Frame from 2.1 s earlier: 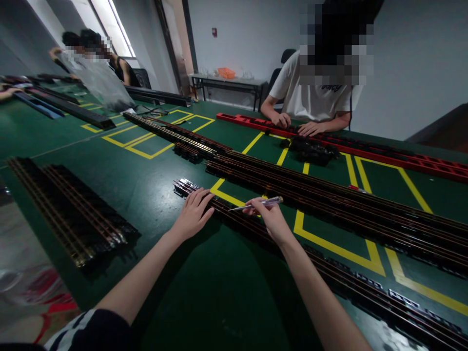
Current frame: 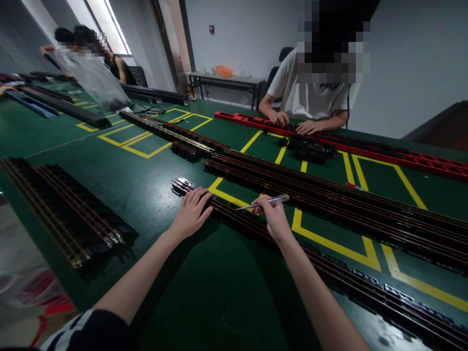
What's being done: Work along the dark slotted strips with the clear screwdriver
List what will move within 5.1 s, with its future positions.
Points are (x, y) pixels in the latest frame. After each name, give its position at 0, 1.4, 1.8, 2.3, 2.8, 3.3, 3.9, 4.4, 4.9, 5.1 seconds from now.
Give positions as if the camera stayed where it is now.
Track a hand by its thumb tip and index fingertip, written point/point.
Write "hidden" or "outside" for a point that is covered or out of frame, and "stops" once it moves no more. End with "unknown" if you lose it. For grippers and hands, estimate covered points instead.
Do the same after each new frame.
clear-handled screwdriver: (263, 203) (276, 209) (280, 210) stops
right hand: (257, 198)/(254, 206) (268, 205)/(266, 212) (273, 205)/(269, 212) (273, 206)/(271, 211) stops

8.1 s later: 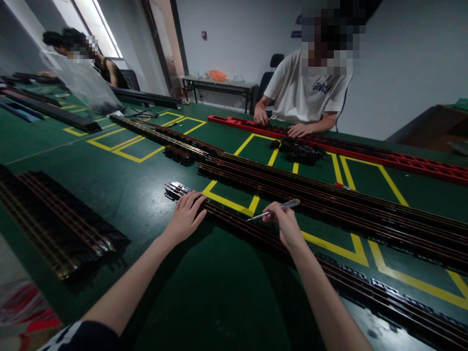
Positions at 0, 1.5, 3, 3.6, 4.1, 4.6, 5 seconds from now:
clear-handled screwdriver: (274, 212) (274, 210) (256, 205) (271, 212) (275, 212) stops
long dark slotted strip with copper rails: (298, 254) (298, 254) (292, 250) stops
right hand: (268, 205)/(266, 212) (268, 205)/(266, 211) (247, 201)/(246, 208) (261, 207)/(260, 214) (268, 208)/(265, 215) stops

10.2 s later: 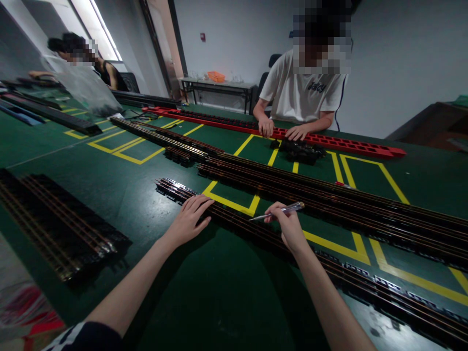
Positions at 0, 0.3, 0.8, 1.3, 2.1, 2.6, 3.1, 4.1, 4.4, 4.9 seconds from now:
clear-handled screwdriver: (277, 213) (277, 213) (277, 213) (278, 213) (286, 220) (294, 225) (295, 221) (291, 218) (292, 218) (297, 219)
long dark slotted strip with copper rails: (290, 249) (290, 249) (290, 249) (291, 249) (296, 253) (300, 254) (301, 250) stops
left hand: (208, 216)/(215, 201) (209, 216)/(214, 201) (209, 216)/(215, 201) (208, 216)/(215, 202) (241, 234)/(243, 213) (250, 230)/(250, 217) (245, 221)/(250, 213) (243, 217)/(253, 212) stops
right hand: (269, 208)/(267, 215) (269, 208)/(267, 215) (269, 208)/(267, 214) (269, 208)/(267, 214) (276, 213)/(274, 221) (284, 218)/(281, 225) (285, 215)/(285, 222) (282, 213)/(279, 219) (282, 213)/(279, 219) (287, 213)/(284, 220)

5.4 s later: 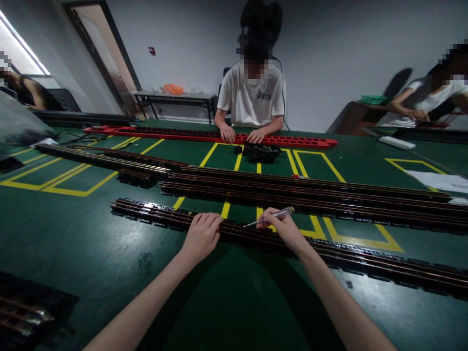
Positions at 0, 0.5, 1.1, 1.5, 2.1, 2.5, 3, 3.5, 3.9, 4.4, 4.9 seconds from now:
clear-handled screwdriver: (269, 217) (273, 217) (276, 217) (276, 216) (278, 214) (274, 216) (279, 216) (280, 216) (276, 216) (277, 217) (282, 216)
long dark slotted strip with copper rails: (273, 241) (273, 240) (273, 240) (274, 241) (271, 240) (265, 240) (264, 239) (264, 239) (260, 239) (256, 237) (256, 237)
left hand: (215, 227)/(224, 220) (215, 227)/(224, 221) (215, 227)/(224, 220) (215, 228)/(223, 220) (211, 227)/(223, 218) (205, 226)/(221, 218) (222, 233)/(227, 221) (219, 228)/(227, 221) (214, 228)/(226, 219) (212, 230)/(228, 220) (226, 233)/(228, 221)
right hand: (261, 213)/(260, 220) (264, 213)/(264, 220) (268, 212)/(267, 220) (268, 212)/(267, 220) (268, 209)/(268, 217) (265, 211)/(265, 219) (272, 212)/(271, 220) (273, 211)/(272, 219) (267, 210)/(267, 219) (267, 211)/(267, 220) (275, 212)/(274, 220)

